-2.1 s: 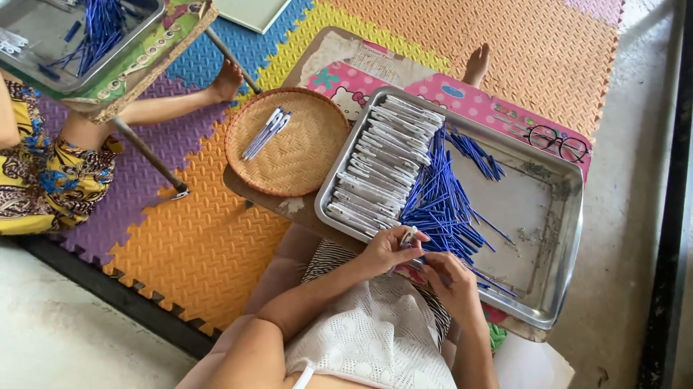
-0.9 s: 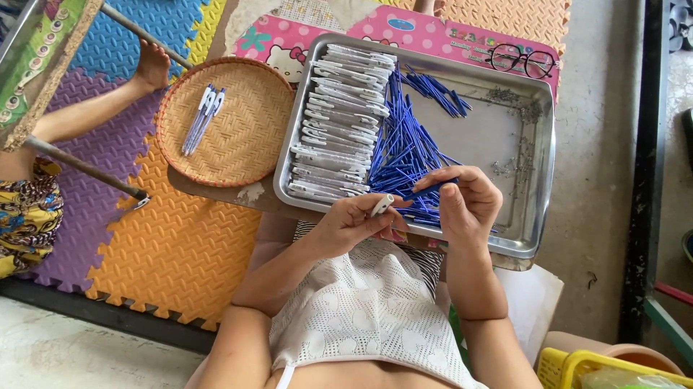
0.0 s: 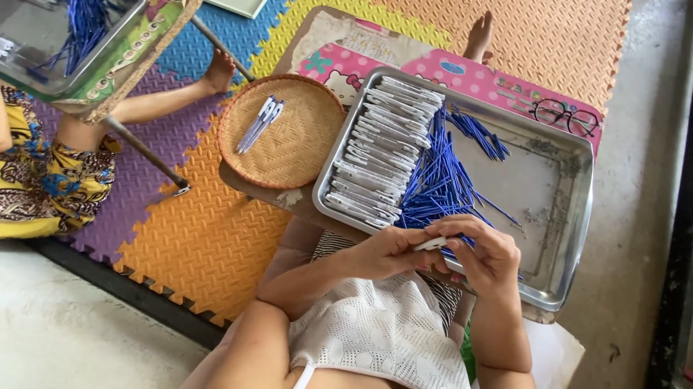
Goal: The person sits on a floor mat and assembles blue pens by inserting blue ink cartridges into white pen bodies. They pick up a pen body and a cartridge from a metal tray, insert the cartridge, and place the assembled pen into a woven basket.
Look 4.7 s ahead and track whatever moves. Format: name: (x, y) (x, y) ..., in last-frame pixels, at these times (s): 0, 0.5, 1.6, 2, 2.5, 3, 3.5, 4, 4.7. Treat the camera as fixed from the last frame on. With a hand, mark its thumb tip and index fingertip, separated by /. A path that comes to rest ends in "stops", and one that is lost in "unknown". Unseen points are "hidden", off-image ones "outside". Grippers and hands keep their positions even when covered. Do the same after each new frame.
white pen body: (420, 247) (430, 241) (429, 235) (425, 253) (427, 251) (283, 129) (269, 119) (278, 132) (278, 132)
left hand: (433, 261)/(454, 238) (431, 256)/(445, 259) (426, 242)/(441, 234) (425, 257)/(439, 254) (419, 263)/(428, 261) (284, 134)/(283, 123) (272, 128)/(261, 108) (373, 139)/(378, 127) (446, 170)/(446, 166)
right hand: (449, 239)/(441, 234) (452, 236)/(448, 214) (477, 229)/(421, 217) (464, 241)/(427, 235) (412, 254)/(435, 217) (492, 252)/(512, 229) (484, 251)/(496, 230) (481, 248)/(489, 229) (480, 250)/(483, 234)

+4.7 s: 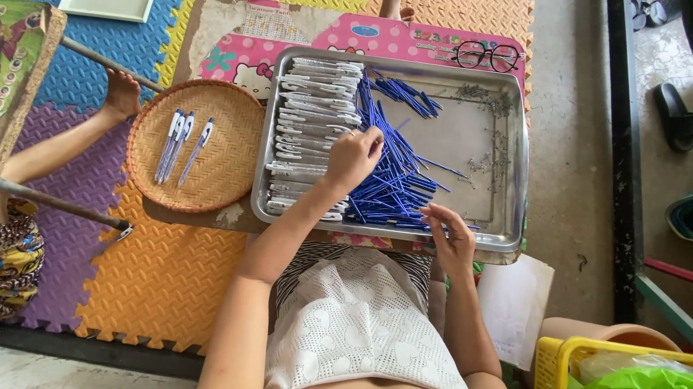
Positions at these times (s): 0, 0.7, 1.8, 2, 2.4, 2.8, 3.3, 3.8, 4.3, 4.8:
blue ink cartridge: hidden (479, 200) (527, 214) (530, 217) (495, 222) (477, 225) (473, 233) (440, 239) (453, 222) (458, 226)
left hand: (382, 147)/(381, 143) (411, 201)/(411, 192) (477, 176)/(485, 177) (486, 187)/(487, 186) (468, 216)/(474, 209) (440, 224)/(446, 216) (431, 228)/(436, 223) (435, 236)/(436, 232) (373, 138)/(379, 132) (357, 115)/(357, 120)
right hand: (430, 220)/(428, 205) (500, 202)/(485, 193) (554, 223)/(553, 215) (554, 223)/(549, 215) (517, 228)/(503, 219) (493, 231)/(474, 223) (485, 239)/(468, 232) (450, 240)/(434, 234) (477, 226)/(469, 218) (476, 230)/(469, 224)

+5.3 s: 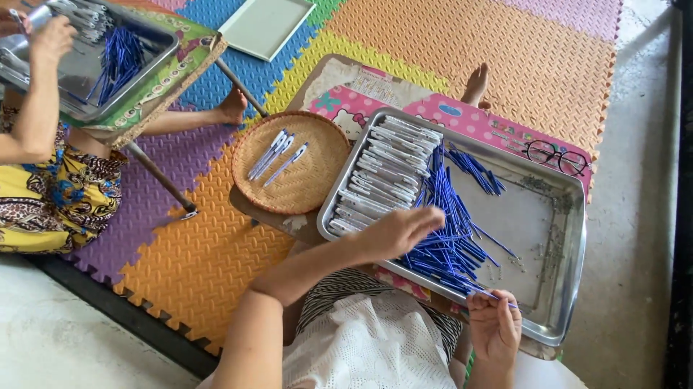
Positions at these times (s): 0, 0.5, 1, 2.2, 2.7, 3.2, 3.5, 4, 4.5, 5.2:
blue ink cartridge: (489, 295) (462, 300) (461, 306) hidden hidden hidden hidden hidden hidden hidden
white pen body: (424, 224) (420, 289) (421, 296) (416, 281) (354, 226) (395, 260) (395, 260) (395, 261) (396, 260) (408, 256)
left hand: (435, 229)/(442, 223) (428, 296)/(439, 288) (421, 305)/(433, 294) (412, 288)/(426, 288) (354, 217)/(363, 210) (401, 259)/(413, 258) (400, 260)/(414, 259) (400, 260)/(414, 260) (400, 261)/(414, 260) (412, 258)/(426, 257)
right hand: (503, 300)/(495, 294) (473, 305)/(464, 297) (470, 309)/(460, 302) (428, 285)/(430, 258) (483, 287)/(479, 275) (468, 251)/(465, 233) (450, 258)/(450, 226) (476, 260)/(473, 256) (467, 262)/(469, 256) (485, 273)/(465, 267)

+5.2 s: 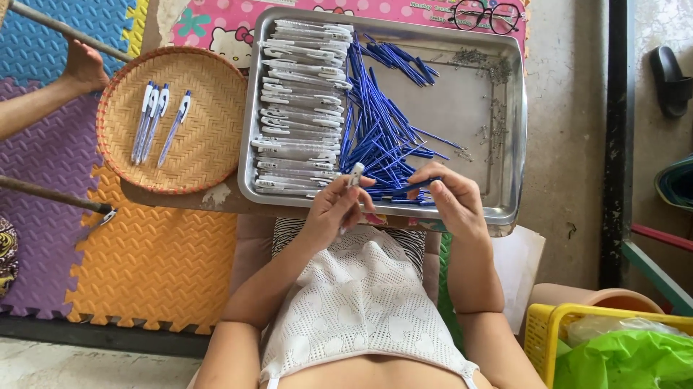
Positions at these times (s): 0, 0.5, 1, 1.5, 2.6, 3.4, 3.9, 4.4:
white pen body: (351, 188) (366, 196) (360, 202) (352, 198) (388, 223) (394, 219) stops
short blue pen plunger: (418, 185) (402, 196) (399, 204) (407, 201) (432, 196) (416, 189) (413, 184) hidden
left hand: (355, 189)/(371, 182) (386, 208)/(390, 198) (386, 213)/(385, 202) (375, 205)/(380, 200) (391, 236)/(411, 220) (397, 235)/(416, 231) (397, 233)/(419, 225) (400, 235)/(420, 224)
right hand: (434, 185)/(412, 182) (417, 197)/(407, 187) (410, 210)/(409, 198) (394, 209)/(395, 203) (439, 194)/(436, 187) (405, 192)/(400, 190) (426, 200)/(407, 169) (425, 202)/(403, 181)

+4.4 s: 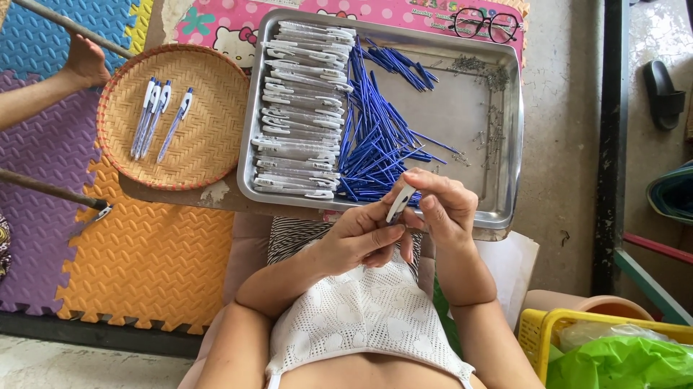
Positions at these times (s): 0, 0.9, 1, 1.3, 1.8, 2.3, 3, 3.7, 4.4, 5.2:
white pen body: (175, 124) (175, 124) (175, 124) (175, 124) (175, 124) (175, 124) (175, 124) (178, 110) (166, 111) (171, 117)
white pen body: (395, 212) (384, 232) (382, 238) (388, 251) (386, 245) (379, 250) (315, 180) (137, 129) (136, 103) (143, 105)
left hand: (399, 231)/(420, 221) (372, 229)/(382, 222) (373, 237)/(384, 229) (383, 246)/(406, 227) (384, 246)/(401, 223) (385, 250)/(405, 223) (331, 195)/(343, 188) (183, 106)/(177, 105) (173, 108)/(158, 101) (397, 112)/(402, 116)
right hand: (424, 199)/(403, 178) (419, 225)/(378, 231) (413, 229)/(383, 238) (417, 240)/(390, 248) (386, 245)/(394, 232) (416, 231)/(395, 244) (411, 200)/(427, 174) (458, 186)/(462, 171) (454, 186)/(456, 173) (452, 183)/(450, 173)

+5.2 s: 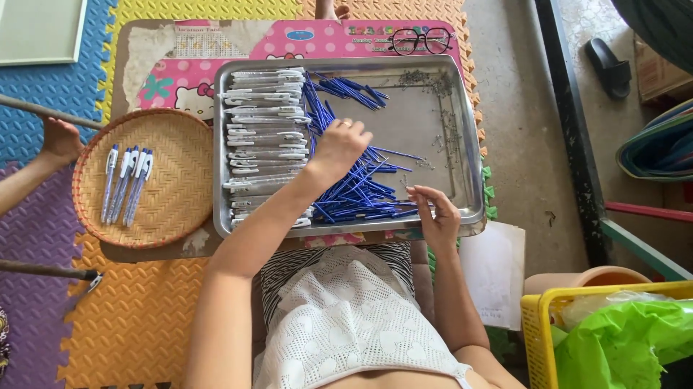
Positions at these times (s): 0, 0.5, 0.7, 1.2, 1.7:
blue ink cartridge: (397, 153) (401, 153) (416, 149) (441, 193) (474, 189)
left hand: (357, 140)/(362, 142) (395, 153)/(397, 154) (405, 156)/(416, 149) (449, 196)/(443, 188) (430, 173)/(435, 164)
right hand: (418, 196)/(414, 187) (419, 197)/(415, 188) (417, 196)/(415, 187) (454, 197)/(453, 188) (493, 197)/(493, 187)

